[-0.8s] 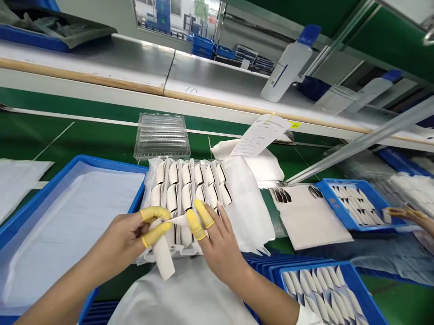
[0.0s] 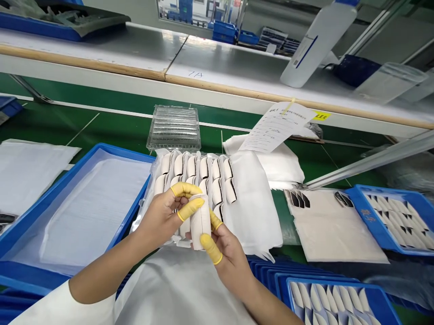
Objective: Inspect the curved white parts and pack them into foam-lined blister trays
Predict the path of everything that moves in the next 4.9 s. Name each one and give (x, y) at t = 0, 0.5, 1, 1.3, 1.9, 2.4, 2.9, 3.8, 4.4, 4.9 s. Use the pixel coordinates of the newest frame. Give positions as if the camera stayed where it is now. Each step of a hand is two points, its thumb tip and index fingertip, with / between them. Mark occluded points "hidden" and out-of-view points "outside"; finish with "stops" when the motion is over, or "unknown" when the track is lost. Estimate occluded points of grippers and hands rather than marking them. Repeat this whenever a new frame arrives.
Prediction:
curved white ribbed part: (196, 224) (195, 223) (198, 223) (196, 226) (196, 238) (190, 237) (190, 228) (196, 219) (196, 224) (198, 229)
curved white ribbed part: (205, 220) (205, 220) (208, 221) (207, 223) (207, 234) (201, 234) (201, 224) (204, 215) (204, 221) (206, 226)
left hand: (200, 199)/(198, 196) (195, 185)/(194, 198) (205, 196)/(203, 193) (203, 194)/(199, 193) (202, 200)/(195, 203) (203, 203)/(195, 208) (205, 199)/(193, 200) (204, 197)/(194, 198) (202, 197)/(195, 202) (204, 200)/(197, 206)
right hand: (201, 235)/(193, 209) (199, 238)/(200, 202) (193, 257)/(210, 203) (197, 267)/(207, 210) (180, 273)/(204, 210) (189, 275)/(196, 223) (194, 258)/(194, 221) (207, 269)/(191, 270) (211, 270)/(200, 271) (209, 280)/(197, 275)

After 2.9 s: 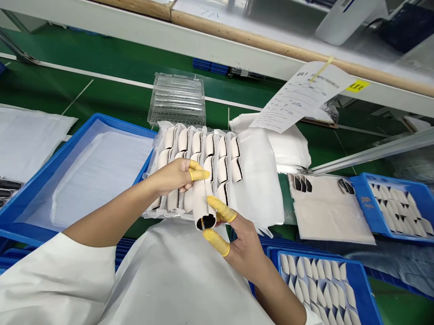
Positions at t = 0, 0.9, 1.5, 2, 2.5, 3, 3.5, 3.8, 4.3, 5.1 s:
curved white ribbed part: (200, 202) (206, 194) (206, 199) (208, 204) (210, 202) (214, 201) (212, 201) (210, 198) (205, 197) (213, 209)
curved white ribbed part: (211, 200) (215, 191) (215, 197) (216, 202) (228, 202) (225, 194) (223, 197) (219, 196) (216, 196) hidden
left hand: (216, 175)/(203, 176) (214, 173)/(203, 174) (211, 173)/(204, 177) (213, 177)/(207, 182) (212, 172)/(204, 178) (218, 168)/(211, 171) (218, 170)/(212, 172) (217, 171)/(211, 169) (211, 165)/(205, 167) (190, 164)/(192, 168)
right hand: (205, 230)/(205, 195) (217, 241)/(203, 241) (224, 243)/(211, 242) (221, 251)/(210, 246) (216, 231)/(224, 228) (225, 229)/(229, 191) (225, 224)/(222, 194) (214, 227)/(220, 196) (220, 240)/(224, 242) (232, 215)/(200, 218)

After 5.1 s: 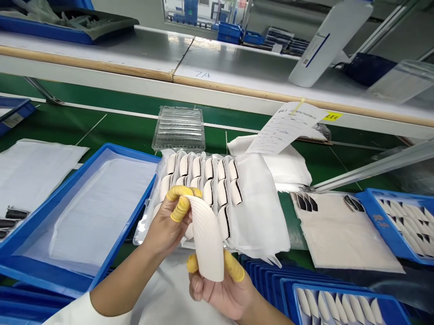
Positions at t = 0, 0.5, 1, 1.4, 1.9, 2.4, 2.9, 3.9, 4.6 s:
curved white ribbed part: (207, 238) (212, 235) (207, 218) (205, 219) (196, 212) hidden hidden hidden (226, 238)
curved white ribbed part: hidden hidden (218, 215) (216, 218) (205, 217) (206, 238) (207, 241) (207, 249) (233, 238)
left hand: (186, 195)/(188, 197) (196, 204)/(199, 197) (200, 226)/(200, 187) (199, 219)/(196, 182) (196, 214)/(208, 195) (194, 239)/(221, 234) (195, 245)/(214, 238) (197, 255)/(225, 247) (220, 222)/(216, 199)
right hand: (226, 245)/(196, 248) (227, 248)/(203, 250) (220, 234)/(219, 207) (210, 245)/(216, 205) (210, 239)/(215, 218) (217, 266)/(208, 263) (218, 265)/(208, 266) (222, 275)/(212, 292) (242, 254)/(220, 235)

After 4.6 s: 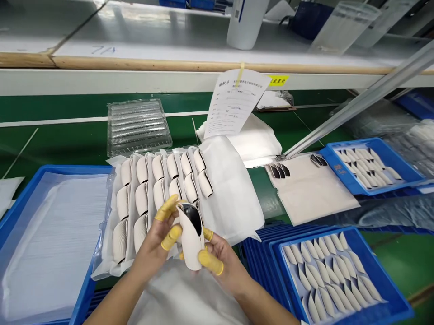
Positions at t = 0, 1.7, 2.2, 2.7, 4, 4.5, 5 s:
curved white ribbed part: (199, 235) (208, 210) stops
blue tray with white liner: (49, 246) (49, 246) (79, 221) (72, 233) outside outside hidden
left hand: (179, 225)/(177, 198) (78, 218)/(82, 210) outside (43, 302)/(49, 301) outside outside unknown

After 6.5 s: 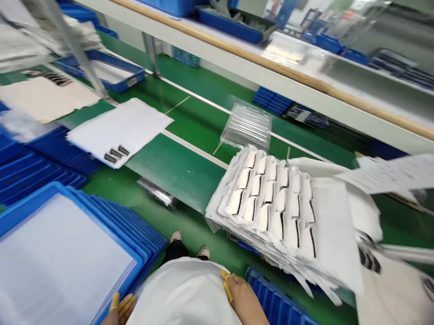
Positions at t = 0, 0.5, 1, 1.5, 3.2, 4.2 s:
left hand: (122, 292)/(127, 288) (198, 209)/(201, 195) (229, 211)/(222, 191) (318, 210)/(319, 203) (311, 219)/(311, 208) unknown
right hand: (235, 284)/(221, 279) (234, 305)/(227, 295) outside/(324, 316) (308, 266)/(298, 262) (313, 275)/(302, 267) outside

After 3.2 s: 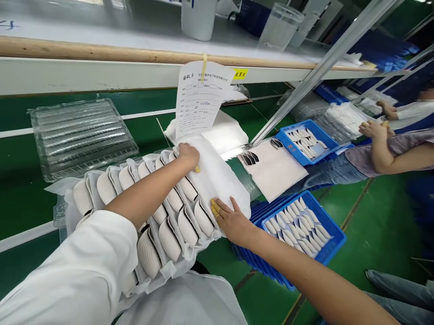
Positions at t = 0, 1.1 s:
right hand: (220, 220)/(215, 218) (311, 279)/(309, 279)

